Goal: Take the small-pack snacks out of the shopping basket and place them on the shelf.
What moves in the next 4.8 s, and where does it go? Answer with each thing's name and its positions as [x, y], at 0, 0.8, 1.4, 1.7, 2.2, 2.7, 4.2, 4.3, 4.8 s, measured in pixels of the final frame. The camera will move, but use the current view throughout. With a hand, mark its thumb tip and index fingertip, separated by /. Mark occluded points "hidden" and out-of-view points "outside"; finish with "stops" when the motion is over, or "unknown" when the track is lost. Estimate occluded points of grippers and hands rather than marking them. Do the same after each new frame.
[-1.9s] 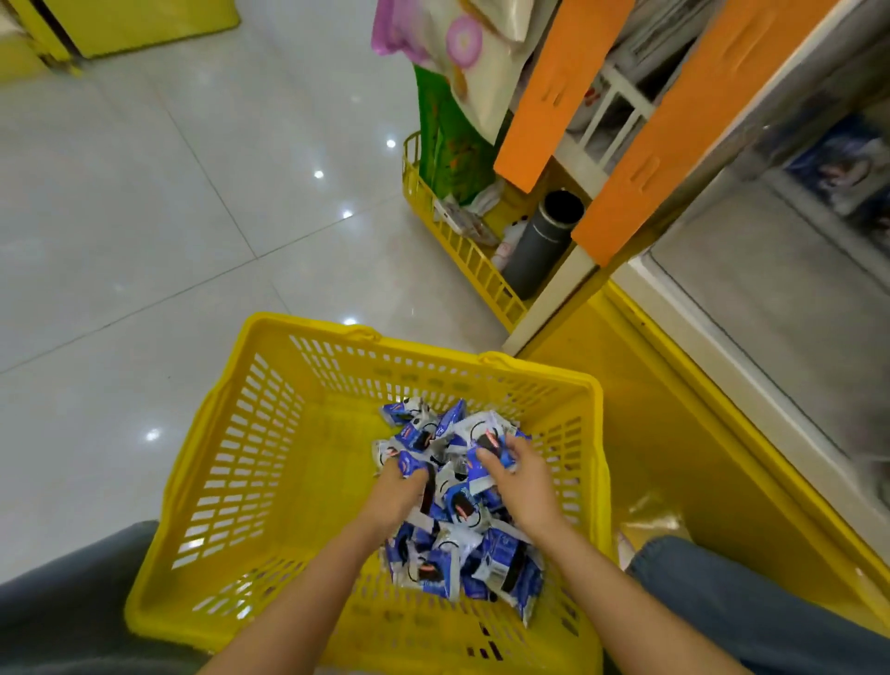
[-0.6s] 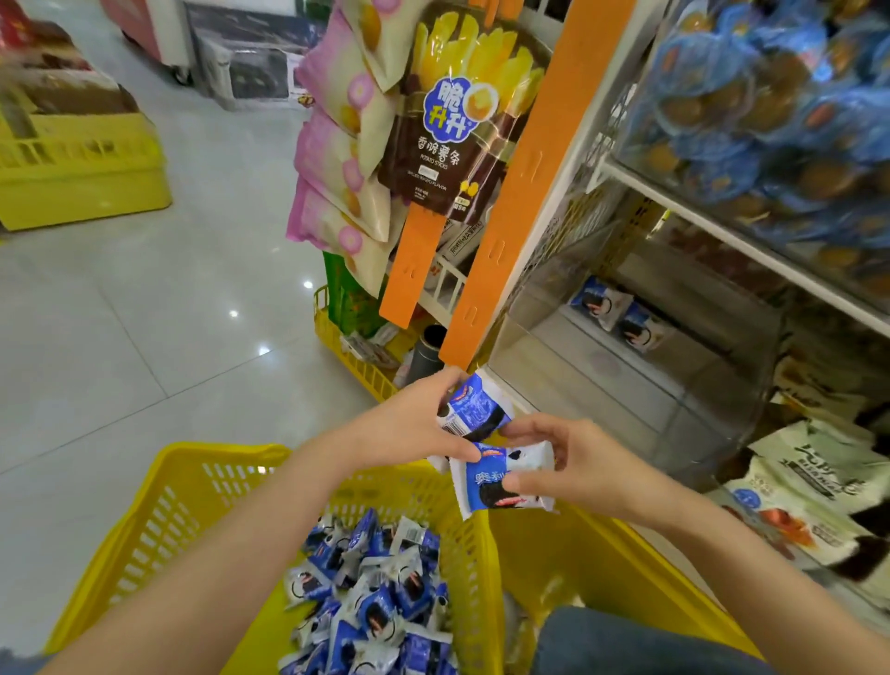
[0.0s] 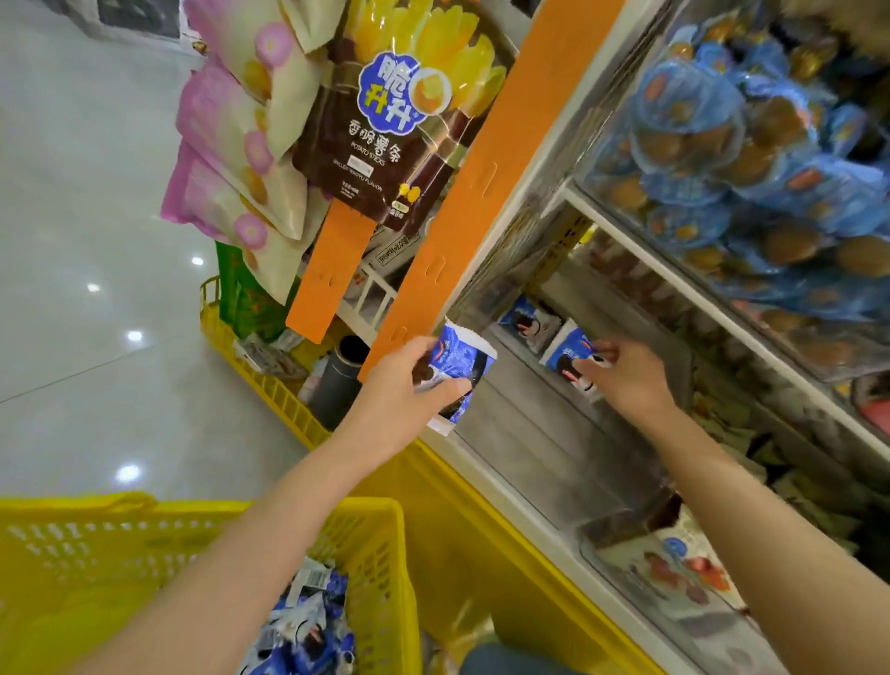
blue and white cookie packet: [573, 358] [591, 375] [604, 380] stops
blue and white cookie packet: [455, 370] [459, 352] [469, 376] [470, 368] [478, 390] [529, 391] [525, 326] stops
left hand: [466, 375]/[462, 351] [475, 355]/[468, 331] [468, 378]/[472, 339] [427, 346]/[443, 372] [477, 394]/[482, 355] [524, 342]/[530, 297] [475, 401]/[489, 376] [434, 428]/[446, 411] outside/[227, 657]
right hand: [576, 356]/[590, 346] [599, 371]/[609, 363] [501, 339]/[482, 353] [495, 384]/[501, 373] [487, 391]/[478, 374] [534, 398]/[522, 388] [508, 436]/[501, 405] [488, 470]/[479, 439] [318, 605]/[320, 580]

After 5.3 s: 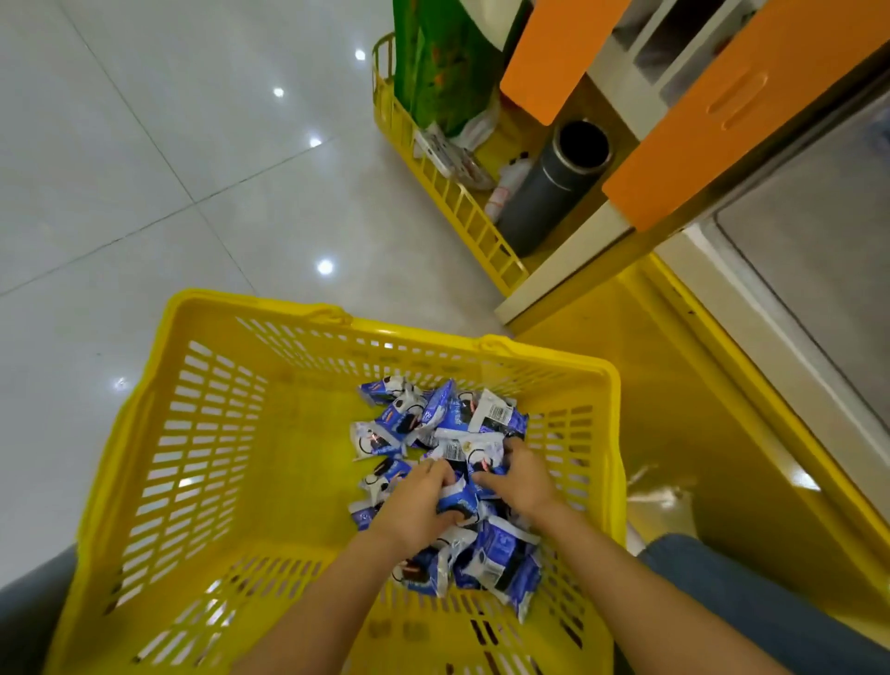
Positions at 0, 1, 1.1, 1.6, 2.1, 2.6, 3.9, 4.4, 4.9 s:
blue and white cookie packet: [480, 457] [612, 457] [652, 470] outside outside outside hidden outside outside
blue and white cookie packet: [453, 498] [516, 423] [543, 415] [821, 248] [866, 196] outside outside outside outside
left hand: [462, 506]/[453, 484] [564, 435]/[537, 407] [598, 438]/[572, 395] [875, 299]/outside outside outside outside outside outside
right hand: [471, 474]/[494, 442] [585, 487]/[592, 441] [637, 481]/[634, 448] outside outside outside outside outside outside

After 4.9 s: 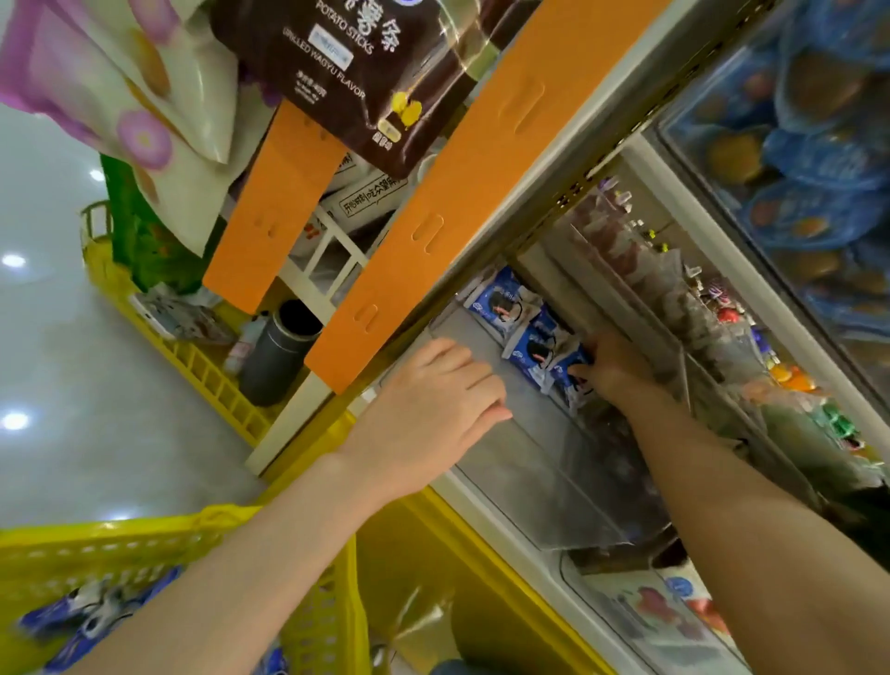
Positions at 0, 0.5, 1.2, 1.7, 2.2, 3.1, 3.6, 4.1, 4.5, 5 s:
blue and white cookie packet: hidden hidden hidden hidden [220, 601] [346, 589] [405, 564] [521, 321] [501, 311] [504, 315]
blue and white cookie packet: hidden hidden hidden hidden outside [269, 668] [341, 519] [323, 451] [318, 417] [354, 422]
left hand: [511, 408]/[499, 410] [494, 414]/[500, 399] outside outside [189, 671]/[172, 648] [342, 664]/[322, 562] [377, 572]/[364, 484] [351, 461]/[330, 411] [347, 423]/[331, 382] [370, 431]/[376, 390]
right hand: [569, 363]/[580, 348] [516, 422]/[497, 408] outside outside [250, 624]/[248, 621] [345, 644]/[354, 597] [411, 601]/[418, 560] [528, 322]/[548, 319] [497, 315]/[516, 306] [511, 309]/[535, 286]

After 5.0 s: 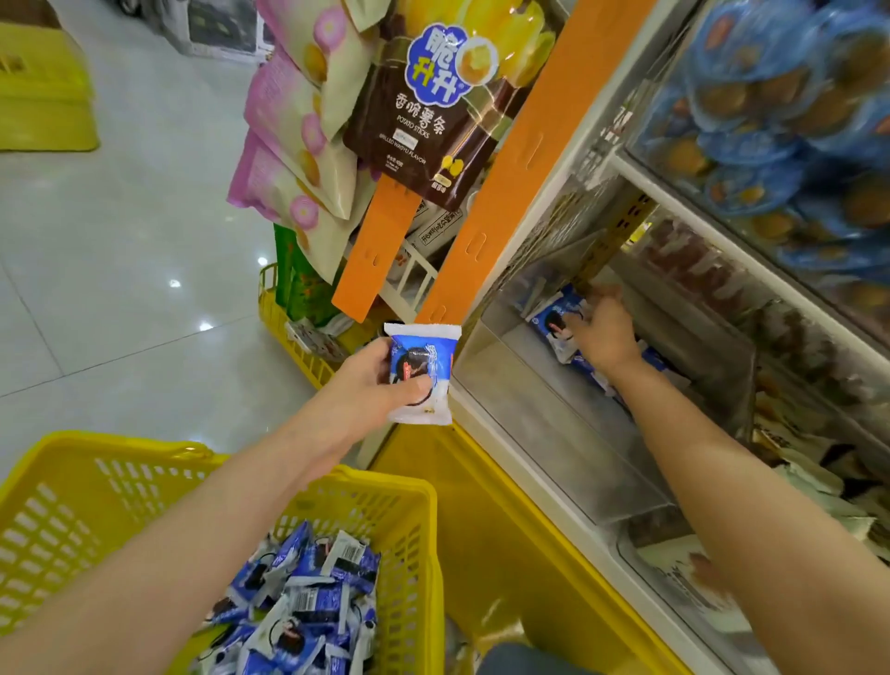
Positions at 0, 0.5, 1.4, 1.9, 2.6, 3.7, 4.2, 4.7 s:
blue and white cookie packet: [420, 372] [486, 444] [589, 337] [550, 330] stops
left hand: [432, 381]/[435, 350] [489, 448]/[505, 408] [548, 366]/[543, 359] [531, 358]/[537, 356] [515, 388]/[528, 355] outside outside/[234, 653] [213, 617]/[256, 617]
right hand: [565, 314]/[589, 295] [522, 405]/[513, 375] [597, 327]/[607, 317] [554, 321]/[562, 312] [539, 437]/[545, 383] outside/[324, 631] outside/[330, 665] [260, 671]/[258, 631]

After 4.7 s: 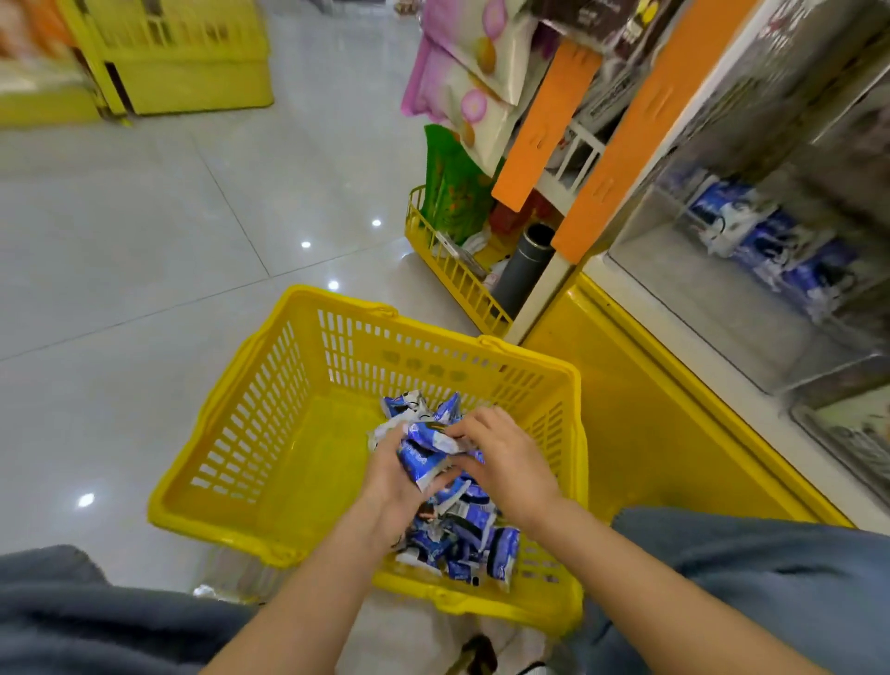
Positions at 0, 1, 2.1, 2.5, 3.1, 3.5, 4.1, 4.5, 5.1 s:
blue and white cookie packet: [438, 440] [535, 325] [766, 265] [758, 237] [767, 253] stops
blue and white cookie packet: [420, 465] [473, 269] [608, 262] [628, 255] [666, 269] [759, 250] [803, 305] [808, 300] [815, 297]
left hand: [412, 422]/[443, 427] [507, 284]/[497, 261] [632, 251]/[620, 237] [646, 256]/[646, 232] [657, 279]/[687, 219] [761, 197]/[786, 164] [735, 201]/[717, 233] [725, 211]/[715, 232] [728, 210]/[709, 242]
right hand: [451, 459]/[449, 432] [554, 310]/[548, 316] [759, 257]/[786, 244] [753, 200]/[784, 174] [661, 270]/[662, 229] [751, 243]/[754, 217] [794, 290]/[813, 286] [818, 261]/[825, 264] [798, 287]/[821, 267]

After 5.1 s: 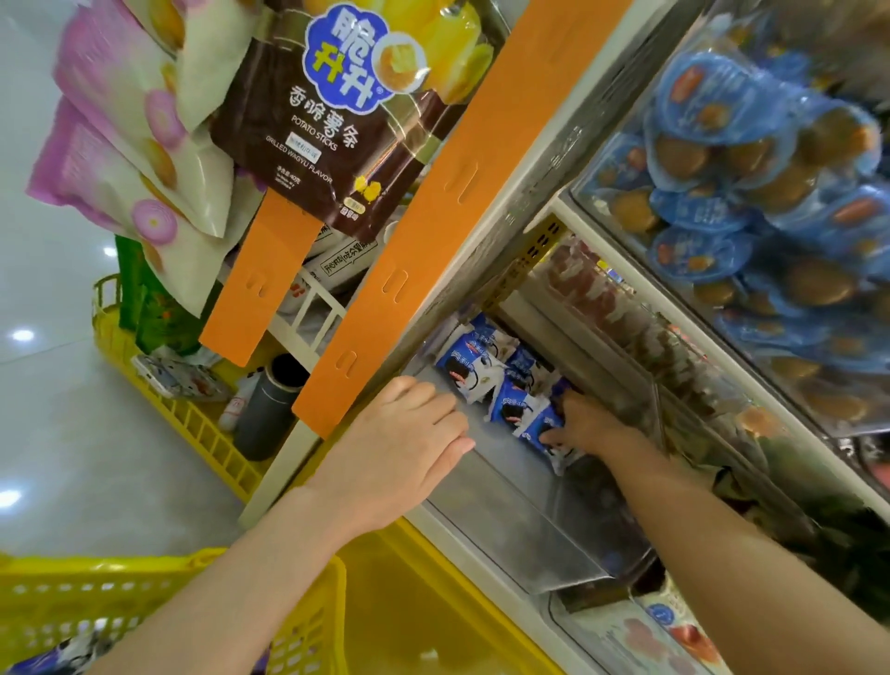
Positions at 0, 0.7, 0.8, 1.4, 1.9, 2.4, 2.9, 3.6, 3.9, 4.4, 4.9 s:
blue and white cookie packet: hidden hidden hidden outside outside outside [201, 665] [510, 438] [490, 371] [464, 368] hidden
blue and white cookie packet: hidden hidden hidden hidden outside outside outside [281, 562] [299, 520] [306, 485] [315, 504]
left hand: [476, 429]/[463, 442] [425, 509]/[447, 457] [367, 568]/[390, 531] outside outside outside [174, 669]/[178, 639] [312, 569]/[286, 516] [326, 514]/[282, 485] [321, 470]/[288, 454] [343, 540]/[310, 470]
right hand: [539, 434]/[552, 410] [473, 546]/[463, 483] [434, 609]/[419, 544] outside outside outside/[211, 663] [224, 639]/[204, 647] [513, 436]/[520, 419] [492, 368]/[511, 359] [453, 375]/[477, 359] [461, 387]/[464, 358]

